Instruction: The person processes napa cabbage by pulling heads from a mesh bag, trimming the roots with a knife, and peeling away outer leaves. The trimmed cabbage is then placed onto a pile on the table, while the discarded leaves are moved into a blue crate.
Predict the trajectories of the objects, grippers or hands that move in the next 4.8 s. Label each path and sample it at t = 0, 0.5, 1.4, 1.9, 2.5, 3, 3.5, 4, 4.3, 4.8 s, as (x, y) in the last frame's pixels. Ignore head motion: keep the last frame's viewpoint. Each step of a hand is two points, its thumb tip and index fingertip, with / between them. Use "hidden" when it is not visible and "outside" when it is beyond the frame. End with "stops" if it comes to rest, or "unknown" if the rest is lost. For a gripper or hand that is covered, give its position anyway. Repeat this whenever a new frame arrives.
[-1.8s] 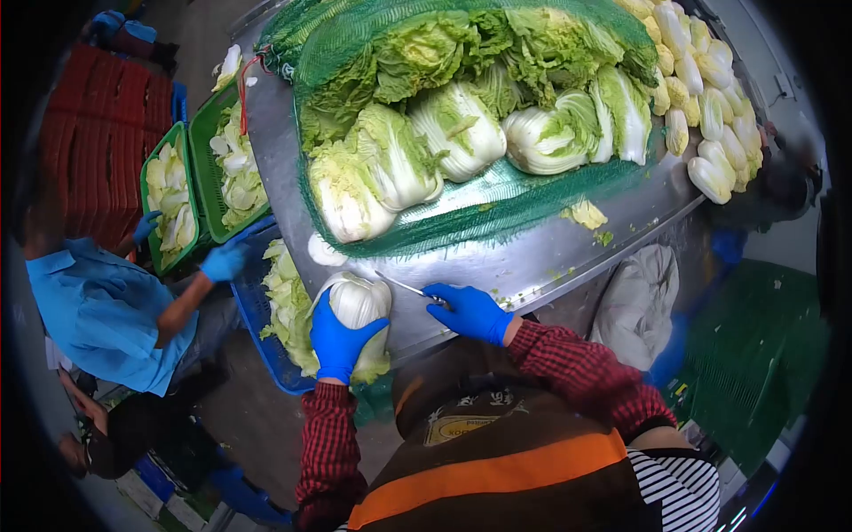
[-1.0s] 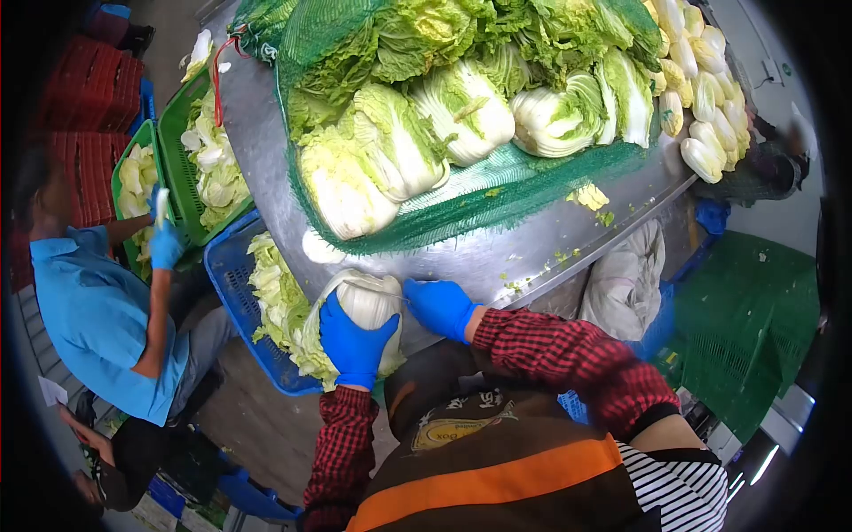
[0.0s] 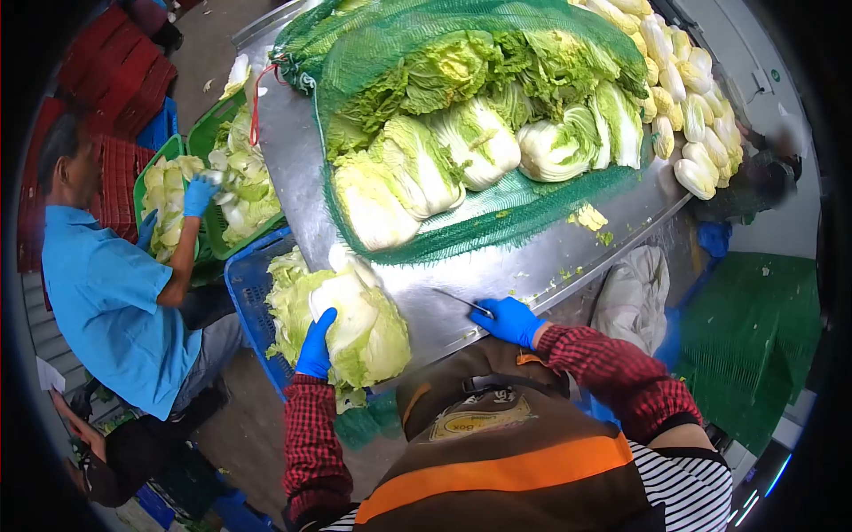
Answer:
small knife: (465, 303) (404, 304) (357, 297) (424, 315) (469, 278) (458, 295) (426, 301) (434, 291) (441, 287) (431, 291)
napa cabbage with pale yellow heart: (359, 323) (380, 338) (366, 370) (404, 337) (427, 334) (413, 312) (414, 312) (411, 311) (390, 321) (419, 336)
left hand: (334, 314)/(341, 302) (358, 360)/(336, 328) (336, 381)/(337, 365) (395, 352)/(381, 337) (439, 363)/(447, 303) (434, 326)/(383, 287) (430, 323)/(383, 288) (431, 323)/(383, 290) (404, 321)/(365, 289) (392, 338)/(381, 325)
right hand: (473, 321)/(482, 313) (418, 337)/(405, 308) (349, 323)/(354, 298) (422, 351)/(409, 308) (463, 301)/(447, 289) (464, 308)/(461, 298) (453, 313)/(452, 308) (449, 300)/(446, 294) (475, 301)/(472, 296) (430, 339)/(433, 301)

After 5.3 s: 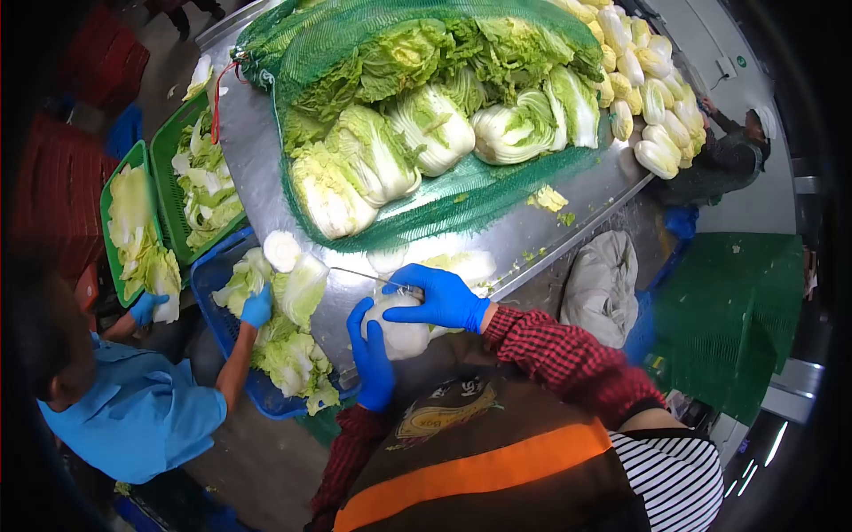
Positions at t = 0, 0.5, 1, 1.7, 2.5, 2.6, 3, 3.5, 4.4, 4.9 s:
small knife: (375, 279) (401, 273) (433, 274) (366, 265) (401, 237) (391, 250) (398, 272) (409, 260) (415, 273) (447, 270)
napa cabbage with pale yellow heart: (397, 323) (388, 327) (371, 340) (344, 301) (322, 314) (328, 317) (361, 287) (363, 282) (371, 291) (336, 298)
left hand: (372, 322)/(367, 301) (338, 289)/(330, 282) (365, 353)/(347, 337) (376, 344)/(334, 321) (305, 354)/(324, 321) (318, 357)/(324, 323) (356, 324)/(336, 303) (379, 318)/(347, 297) (386, 325)/(347, 306) (350, 331)/(321, 312)
right hand: (392, 319)/(392, 288) (402, 301)/(405, 293) (445, 310)/(439, 290) (362, 304)/(378, 288) (405, 284)/(422, 245) (390, 306)/(396, 276) (384, 323)/(384, 292) (395, 311)/(401, 292) (394, 313)/(401, 300) (429, 302)/(443, 264)

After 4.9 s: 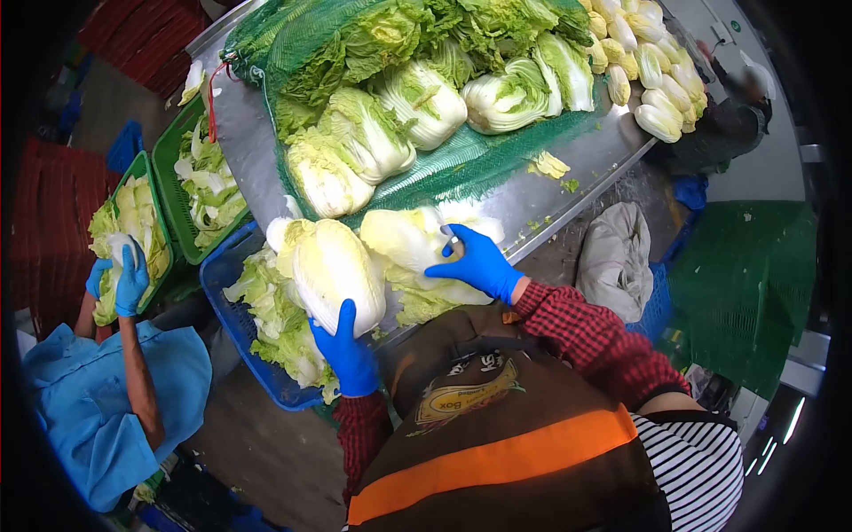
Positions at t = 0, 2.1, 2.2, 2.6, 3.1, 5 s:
small knife: (446, 239) hidden hidden hidden (631, 55) hidden
napa cabbage with pale yellow heart: (337, 277) hidden (693, 31) (665, 15) (665, 15) hidden

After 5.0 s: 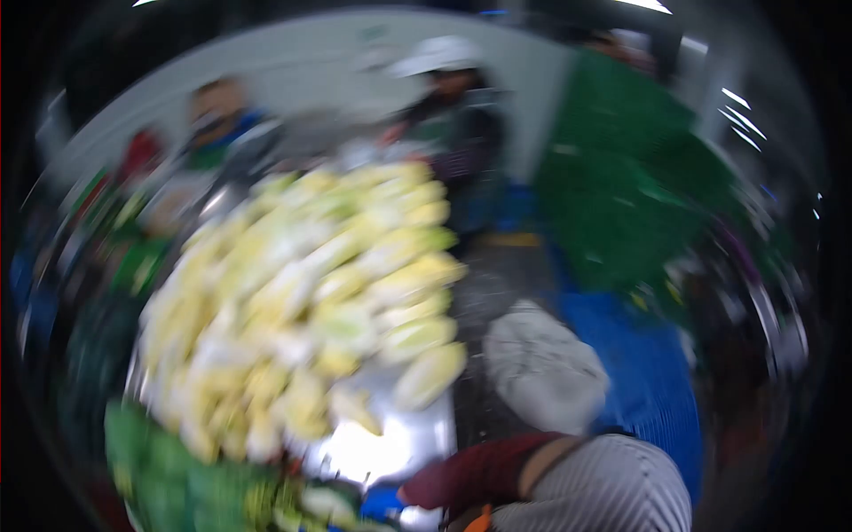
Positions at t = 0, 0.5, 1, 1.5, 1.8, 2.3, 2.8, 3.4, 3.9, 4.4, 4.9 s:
small knife: hidden hidden hidden (348, 486) (341, 492) (342, 492) (342, 467) outside hidden outside hidden
left hand: (321, 523)/(303, 521) outside outside (354, 527)/outside outside outside/(319, 521) outside/(295, 519) outside outside unknown
right hand: (367, 517)/(365, 516) (358, 501)/(354, 495) (364, 501)/(361, 497) (339, 483)/(352, 494) (331, 491)/(349, 501) (337, 502)/(352, 505) (357, 487)/(364, 483) (395, 519)/(395, 524) unknown

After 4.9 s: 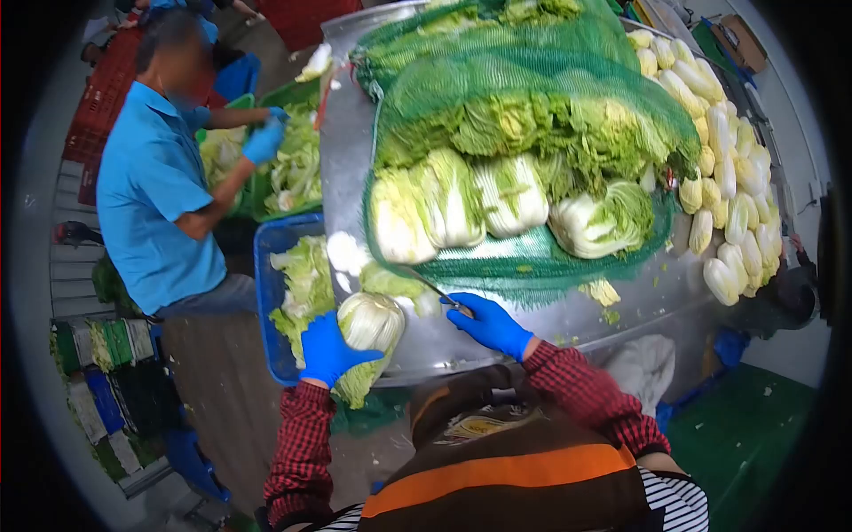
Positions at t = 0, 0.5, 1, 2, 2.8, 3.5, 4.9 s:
small knife: (441, 294) (424, 291) (443, 291) (408, 323) (412, 310) (429, 299) (431, 270)
napa cabbage with green outer leaves: (366, 336) (383, 339) (395, 318) (394, 331) (393, 326) (379, 340) (403, 338)
left hand: (381, 356)/(346, 316) (401, 341)/(365, 301) (407, 350)/(377, 293) (410, 350)/(364, 312) (408, 351)/(364, 312) (347, 328)/(350, 319) (374, 349)/(371, 324)
right hand: (450, 316)/(448, 303) (436, 314)/(434, 308) (451, 313)/(450, 309) (435, 345)/(437, 340) (432, 332)/(431, 326) (422, 323)/(425, 326) (423, 313)/(431, 289)

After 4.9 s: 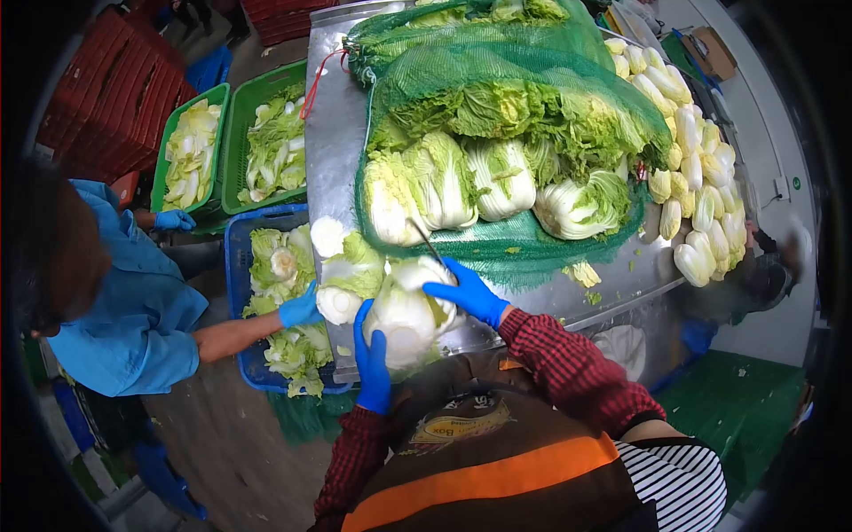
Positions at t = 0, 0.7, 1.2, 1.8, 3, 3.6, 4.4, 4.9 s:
small knife: (431, 247) (445, 284) (451, 294) (458, 292) (433, 288) (446, 302) (479, 284) (469, 294)
napa cabbage with green outer leaves: (405, 319) (410, 322) (433, 325) (432, 322) (411, 328) (406, 314) (379, 309) (403, 311)
left hand: (378, 331)/(371, 306) (386, 340)/(378, 313) (422, 338)/(413, 314) (419, 358)/(407, 348) (431, 347)/(398, 323) (430, 348)/(383, 313) (344, 345)/(369, 316) (416, 347)/(390, 312)
right hand: (427, 290)/(429, 269) (441, 315)/(446, 304) (442, 323)/(457, 322) (459, 314)/(460, 319) (427, 324)/(433, 299) (431, 336)/(450, 337) (467, 322)/(479, 293) (443, 326)/(451, 303)

